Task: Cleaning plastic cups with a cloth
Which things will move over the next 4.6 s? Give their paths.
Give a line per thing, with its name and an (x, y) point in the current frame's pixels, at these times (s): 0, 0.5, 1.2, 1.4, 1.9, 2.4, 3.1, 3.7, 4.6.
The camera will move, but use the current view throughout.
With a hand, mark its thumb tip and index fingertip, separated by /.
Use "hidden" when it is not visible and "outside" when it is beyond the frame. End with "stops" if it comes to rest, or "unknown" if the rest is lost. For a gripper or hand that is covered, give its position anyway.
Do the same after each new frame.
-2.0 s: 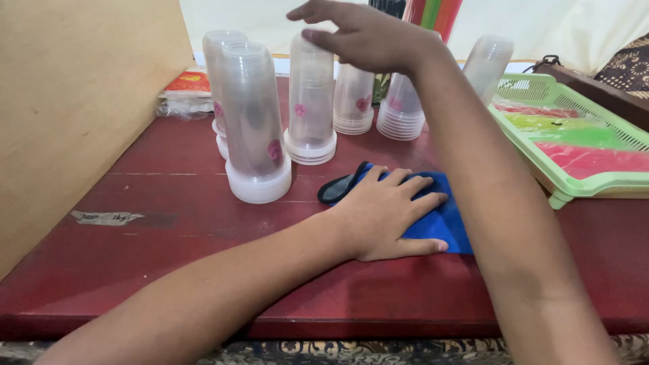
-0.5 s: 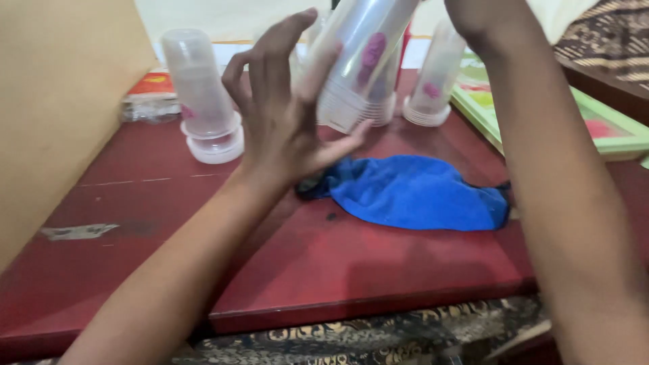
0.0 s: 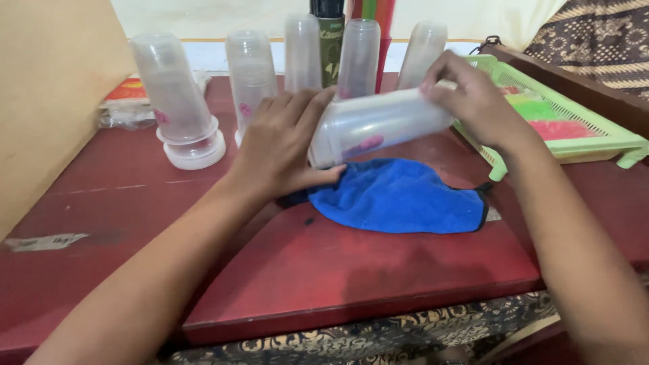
stack of clear plastic cups with oval pink sticker: (380, 124) (369, 139) (221, 36) (221, 43) (296, 66) (326, 85) (320, 84) stops
stack of clear plastic cups with round pink sticker: (253, 79) (253, 79) (253, 79) (262, 119) (387, 60) (393, 81) (398, 84) (393, 88) (392, 90)
left hand: (349, 169)/(334, 91) (326, 171)/(334, 105) (251, 38)/(190, 23) (253, 43)/(183, 7) (315, 126)/(281, 85) (328, 153)/(317, 107) (325, 141)/(317, 91) (325, 144)/(320, 90) (321, 139)/(317, 91)
right hand: (422, 88)/(428, 88) (395, 170)/(386, 111) (261, 125)/(291, 62) (249, 150)/(282, 87) (362, 116)/(393, 53) (375, 143)/(394, 69) (382, 140)/(396, 72) (379, 145)/(394, 72) (377, 147)/(394, 70)

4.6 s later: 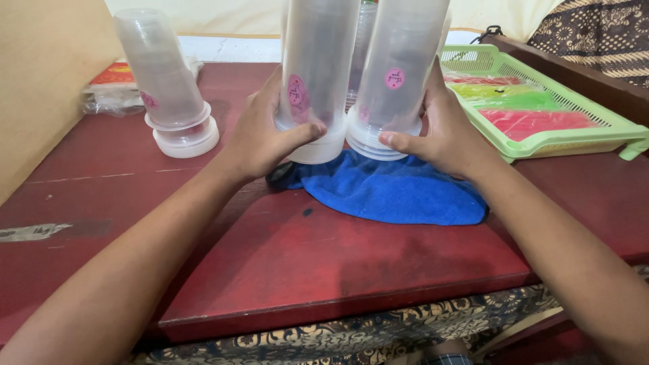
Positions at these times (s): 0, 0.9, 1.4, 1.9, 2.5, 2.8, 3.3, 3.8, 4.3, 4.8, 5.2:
stack of clear plastic cups with oval pink sticker: (318, 73) (313, 72) (312, 72) (314, 75) (315, 74) (314, 70) (316, 71) (312, 73) (253, 74) (250, 66) (302, 68)
stack of clear plastic cups with round pink sticker: (398, 73) (398, 74) (397, 74) (396, 75) (398, 74) (400, 72) (399, 73) (391, 77) (491, 36) (445, 58) (398, 83)
left hand: (321, 125)/(317, 74) (319, 120)/(314, 69) (319, 120)/(315, 73) (318, 121)/(316, 72) (318, 122)/(317, 75) (318, 121)/(316, 71) (319, 124)/(316, 78) (318, 122)/(303, 82) (279, 122)/(234, 78) (283, 108)/(206, 25) (362, 143)/(318, 49)
right hand: (380, 135)/(399, 51) (381, 134)/(401, 51) (379, 136)/(401, 52) (379, 135)/(401, 52) (379, 136)/(401, 51) (380, 134)/(404, 50) (380, 136)/(403, 51) (375, 138)/(399, 62) (480, 33)/outside (414, 89)/(450, 48) (371, 121)/(388, 83)

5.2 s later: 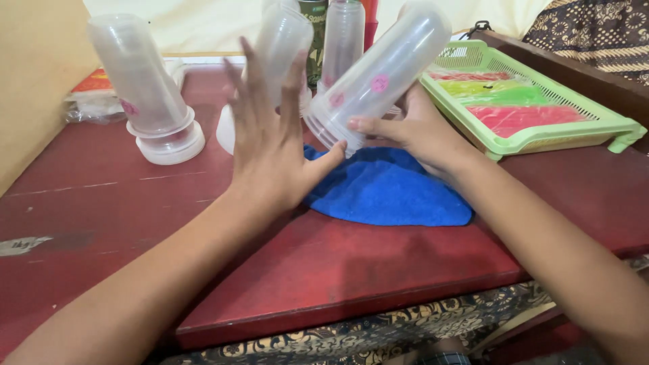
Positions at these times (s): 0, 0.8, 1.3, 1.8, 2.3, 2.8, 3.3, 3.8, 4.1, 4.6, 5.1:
stack of clear plastic cups with oval pink sticker: (276, 69) (238, 73) (241, 65) stops
stack of clear plastic cups with round pink sticker: (380, 81) (382, 80) (375, 89) (375, 132) (363, 147) (352, 124) (368, 99) (413, 44) (411, 47) (420, 51) (265, 89)
clear plastic cup: hidden hidden hidden hidden hidden hidden hidden (263, 39) (277, 49) (152, 42) (9, 35)
left hand: (348, 142)/(297, 49) (258, 122)/(212, 48) (353, 154)/(308, 58) (324, 173)/(347, 95) (321, 178)/(324, 105) (314, 173)/(304, 91) (326, 148)/(313, 60) (248, 46)/(236, 18) (225, 35)/(243, 26) unknown
right hand: (355, 120)/(372, 81) (369, 100)/(387, 77) (369, 99)/(391, 74) (401, 119)/(398, 99) (410, 180)/(383, 136) (388, 144)/(372, 87) (407, 114)/(393, 66) (432, 93)/(446, 33) (398, 93)/(437, 53) (392, 83)/(406, 49) (297, 77)/(260, 54)

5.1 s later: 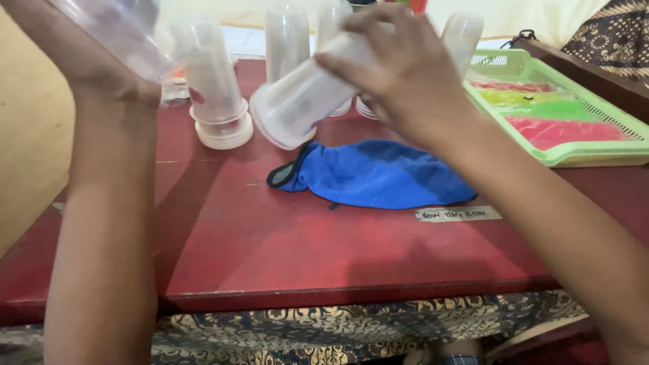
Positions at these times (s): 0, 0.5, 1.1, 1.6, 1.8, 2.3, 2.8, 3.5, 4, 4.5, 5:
blue cloth with black trim: (373, 175) (373, 175) (373, 175) (373, 175) (373, 175) (373, 175) (422, 182) (409, 192) stops
stack of clear plastic cups with round pink sticker: (316, 89) (251, 110) stops
clear plastic cup: (117, 30) (159, 36) (314, 62) (399, 145) (392, 136) (409, 107) (402, 97) (424, 87) (302, 27) (187, 48) hidden
left hand: outside outside (341, 90)/outside (418, 171)/(413, 119) (393, 176)/(396, 100) (402, 136)/(369, 74) (403, 204)/(399, 176) (384, 148)/(375, 136) (398, 208)/(395, 176) (394, 211)/(396, 181) (392, 212)/(382, 186)
right hand: (348, 81)/(318, 57) (246, 85)/(220, 95) (381, 128)/(373, 91) (408, 183)/(405, 133) (417, 153)/(405, 141) (426, 147)/(460, 67) (400, 132)/(419, 105) (409, 123)/(428, 101) (305, 41)/(334, 31) (158, 14)/(191, 15) (199, 78)/(231, 39)

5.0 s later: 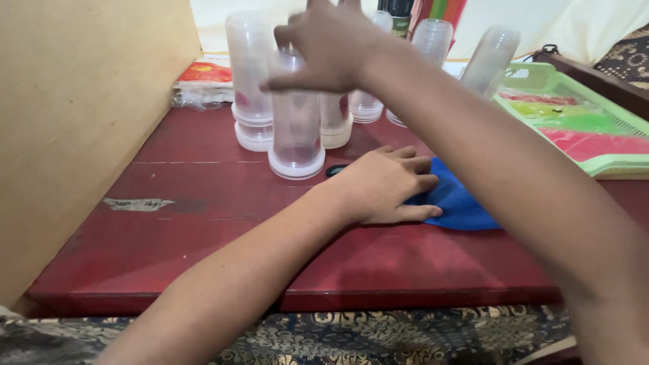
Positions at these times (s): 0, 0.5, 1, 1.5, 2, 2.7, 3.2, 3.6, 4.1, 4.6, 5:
stack of clear plastic cups with round pink sticker: (296, 114) (436, 68) (447, 132) (441, 130) (483, 85) (377, 130) (386, 136) (387, 138) (437, 101) (418, 120) (424, 103)
clear plastic cup with pink sticker: hidden hidden hidden hidden (361, 58) (254, 19) (257, 33) (259, 42) hidden hidden hidden
left hand: (438, 214)/(424, 189) (459, 158)/(496, 143) (434, 143)/(417, 93) (411, 108)/(409, 81) (303, 40)/(329, 18) outside outside (274, 49)/(231, 31) (286, 37)/(233, 12) (407, 118)/(401, 58) (411, 87)/(402, 57)
right hand: (259, 81)/(288, 45) (486, 13)/(491, 31) (493, 112)/(473, 115) (462, 170)/(461, 116) (499, 113)/(513, 93) (414, 101)/(430, 82) (431, 100)/(436, 96) (440, 101)/(442, 96) (524, 53)/(484, 62) (459, 128)/(434, 107) (445, 149)/(440, 81)

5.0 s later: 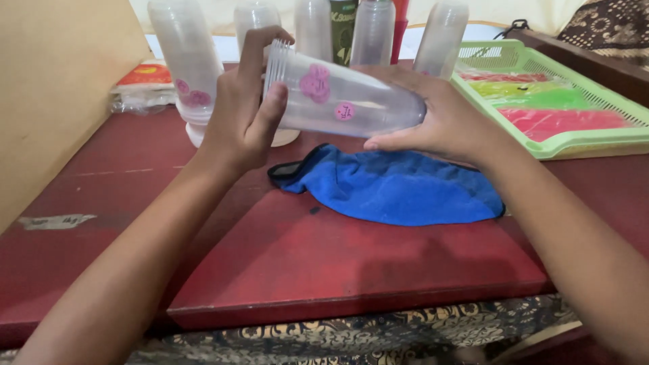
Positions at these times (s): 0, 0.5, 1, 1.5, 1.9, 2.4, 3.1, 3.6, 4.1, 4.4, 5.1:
stack of clear plastic cups with round pink sticker: (343, 97) (347, 109) (431, 75) (390, 95) (419, 86) (440, 189) (406, 135) (387, 107) (405, 102) (387, 107) (380, 105)
clear plastic cup with pink sticker: hidden hidden (270, 42) (293, 29) (290, 37) (293, 82) (282, 120) (262, 75) stops
left hand: (284, 81)/(290, 47) (276, 88)/(292, 70) (172, 46)/(221, 22) (266, 68)/(233, 52) (298, 89)/(224, 32) (305, 150)/(275, 82) (287, 165)/(278, 119) (289, 98)/(220, 13) (362, 153)/(348, 52) (358, 153)/(334, 63) (338, 136)/(324, 49)
right hand: (367, 147)/(354, 72) (377, 161)/(355, 82) (472, 111)/(415, 89) (421, 133)/(403, 75) (467, 67)/(451, 58) (434, 119)/(423, 139) (432, 78)/(426, 103) (430, 63)/(430, 81) (449, 69)/(439, 88) (441, 53)/(429, 85) (435, 65)/(428, 93)

